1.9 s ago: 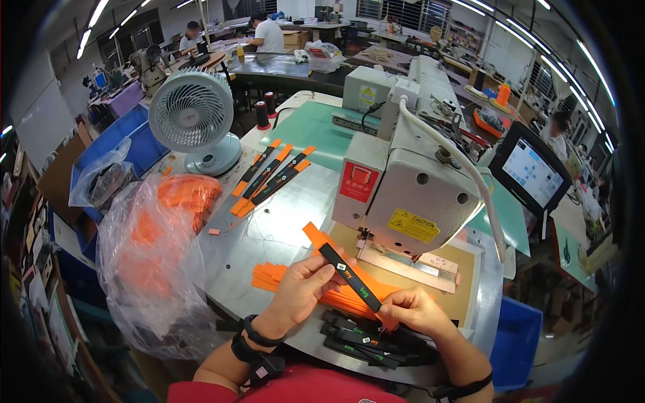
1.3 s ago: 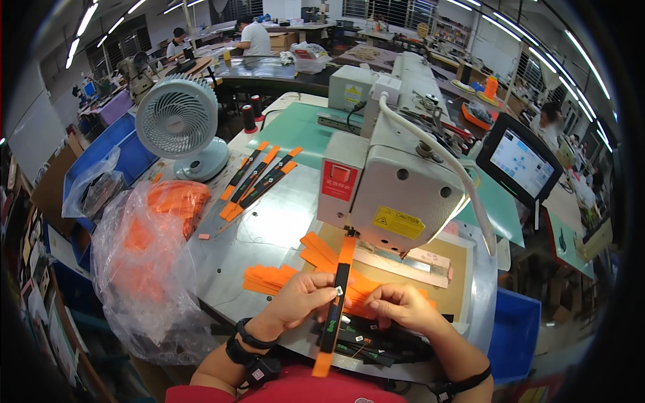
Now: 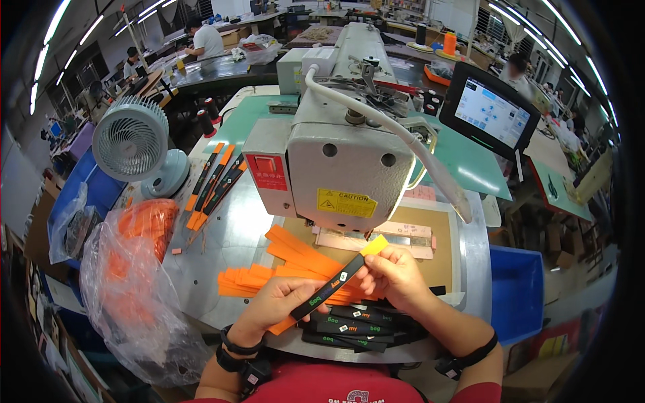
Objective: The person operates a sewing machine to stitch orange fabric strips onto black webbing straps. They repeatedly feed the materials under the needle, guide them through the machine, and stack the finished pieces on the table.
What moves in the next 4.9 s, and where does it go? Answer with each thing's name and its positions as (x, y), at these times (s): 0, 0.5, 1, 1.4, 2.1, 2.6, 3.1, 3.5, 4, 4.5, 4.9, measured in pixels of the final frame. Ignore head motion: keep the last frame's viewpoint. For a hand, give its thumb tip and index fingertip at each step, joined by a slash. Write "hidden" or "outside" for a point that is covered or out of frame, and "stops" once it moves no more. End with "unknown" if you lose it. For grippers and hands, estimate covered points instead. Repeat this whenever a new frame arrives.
orange strap with sewn black label: (331, 286) (342, 257) (339, 255) (340, 255) (327, 256) (316, 260) (315, 261) (303, 275) (296, 292) stops
left hand: (312, 285)/(328, 284) (288, 266)/(300, 253) (289, 267)/(295, 248) (288, 268)/(291, 247) (272, 258)/(266, 235) (258, 251)/(252, 233) (257, 252)/(256, 236) (251, 242)/(253, 231) (268, 235)/(268, 224) (265, 240)/(265, 220) (296, 277)/(306, 259)
right hand: (368, 255)/(363, 265) (386, 237)/(379, 239) (388, 236)/(381, 246) (389, 234)/(383, 242) (379, 243)/(376, 246) (370, 259)/(367, 262) (367, 261)/(365, 259) (358, 296)/(357, 299) (338, 332)/(344, 346) (339, 326)/(344, 338) (342, 329)/(342, 341)

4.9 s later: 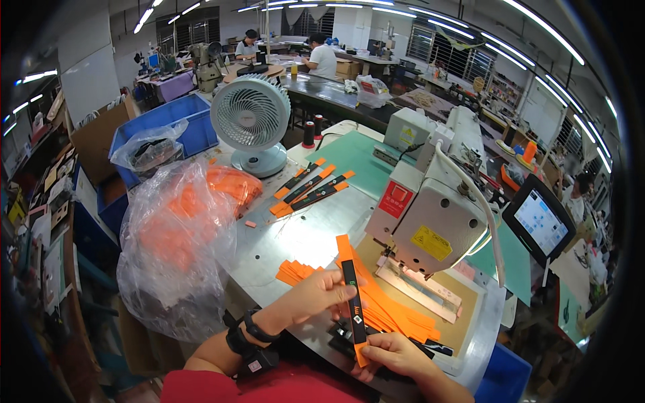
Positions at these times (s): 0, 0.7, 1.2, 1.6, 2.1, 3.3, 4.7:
orange strap with sewn black label: (353, 300) (300, 187) (310, 188) stops
left hand: (353, 290)/(363, 281) (288, 186)/(291, 169) (343, 289)/(360, 279) (359, 300)/(370, 294) (365, 302)/(373, 293) (352, 240)/(354, 235) (365, 323)/(371, 320)
right hand: (362, 349)/(355, 360) (380, 340)/(370, 339) (415, 330)/(419, 323) (409, 316)/(416, 308) (403, 291)/(404, 290) (418, 361)/(422, 355) (396, 369)/(407, 357)

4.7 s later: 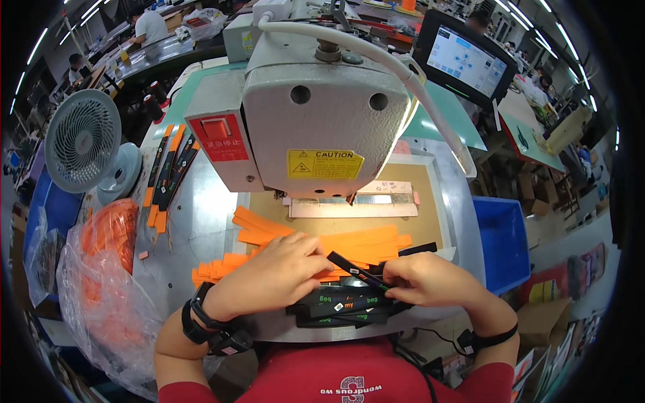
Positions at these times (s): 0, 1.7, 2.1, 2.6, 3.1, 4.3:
black webbing strip: (359, 273) (357, 280) (386, 232) (374, 240) (384, 215) (359, 206)
black printed webbing strip: hidden hidden (382, 236) (370, 242) (348, 290) (348, 290)
left hand: (319, 280)/(323, 272) (321, 269)/(326, 265) (338, 262)/(343, 252) (321, 253)/(321, 260) (322, 260)/(325, 241) (296, 233)/(296, 216)
right hand: (387, 301)/(391, 282) (380, 284)/(384, 272) (393, 223)/(386, 225) (415, 208)/(399, 216) (425, 201)/(411, 203) (392, 201)/(384, 199)

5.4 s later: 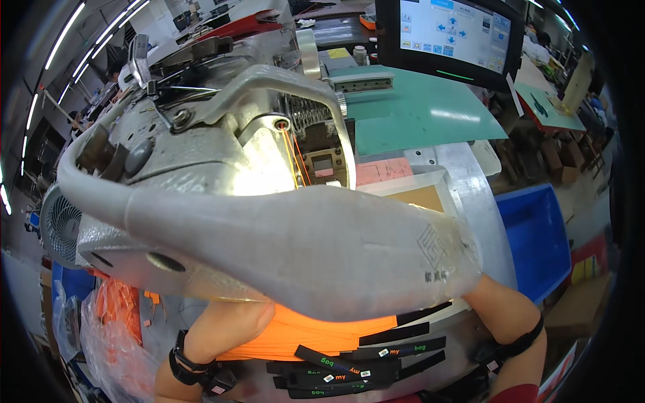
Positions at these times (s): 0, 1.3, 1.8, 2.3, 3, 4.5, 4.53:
left hand: (266, 306)/(272, 295) (276, 311)/(285, 294) (322, 327)/(323, 286) (319, 330)/(318, 297) (323, 328)/(326, 288) (235, 297)/(248, 275) (235, 295)/(247, 274)
right hand: (372, 260)/(365, 246) (375, 264)/(369, 237) (398, 264)/(391, 233) (398, 276)/(391, 241) (400, 268)/(395, 230) (344, 298)/(342, 281) (342, 305)/(342, 287)

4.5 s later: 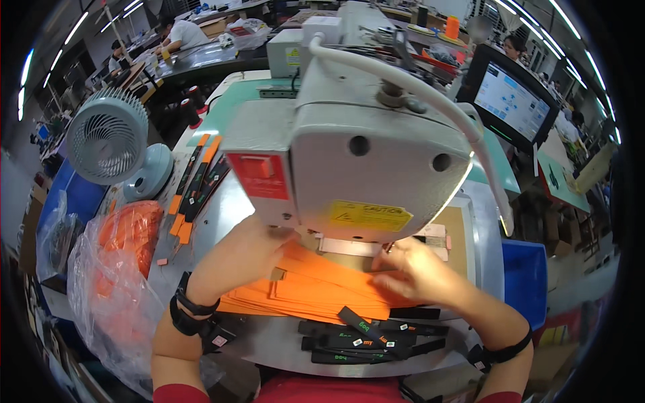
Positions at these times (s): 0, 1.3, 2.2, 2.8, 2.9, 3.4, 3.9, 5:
orange fabric strip: (338, 269) (354, 259) (368, 244) (364, 244) hidden hidden hidden (363, 244)
left hand: (282, 252)/(300, 235) (300, 221)/(310, 209) (302, 255)/(323, 242) (304, 253)/(332, 232) (305, 252)/(331, 231) (303, 253)/(327, 234) (304, 255)/(331, 232) (307, 252)/(326, 231)
right hand: (376, 281)/(379, 266) (403, 258)/(402, 255) (410, 241)/(406, 235) (410, 240)/(408, 219) stops

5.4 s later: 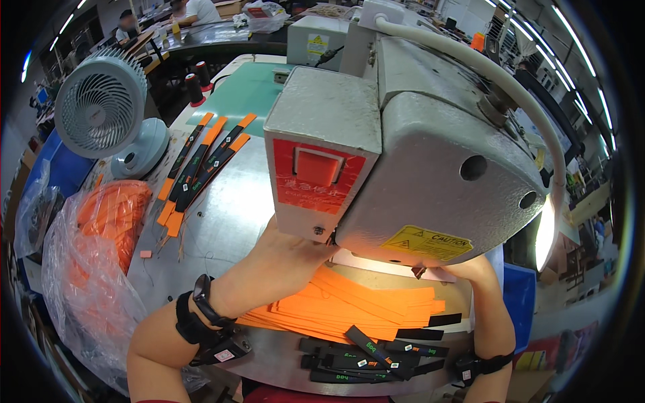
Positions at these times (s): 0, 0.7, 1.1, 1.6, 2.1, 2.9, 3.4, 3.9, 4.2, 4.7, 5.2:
orange fabric strip: (373, 256) hidden hidden hidden hidden (449, 260) (444, 259) hidden hidden hidden (415, 258)
left hand: (314, 258)/(336, 241) (316, 259)/(331, 245) (324, 265)/(339, 249) (320, 266)/(346, 249) (321, 266)/(353, 243) (327, 264)/(362, 247) (327, 267)/(361, 242) (321, 270)/(357, 246) (317, 270)/(352, 248) (315, 270)/(347, 253) (315, 272)/(343, 255)
right hand: (420, 254)/(419, 235) (416, 251)/(417, 242) (414, 252)/(426, 255) (415, 251)/(426, 255) (397, 277)/(391, 264) (384, 274)/(377, 268) (394, 277)/(384, 259) (431, 274)/(420, 258) (412, 268)/(401, 250) (409, 272)/(394, 254) (441, 269)/(435, 249)

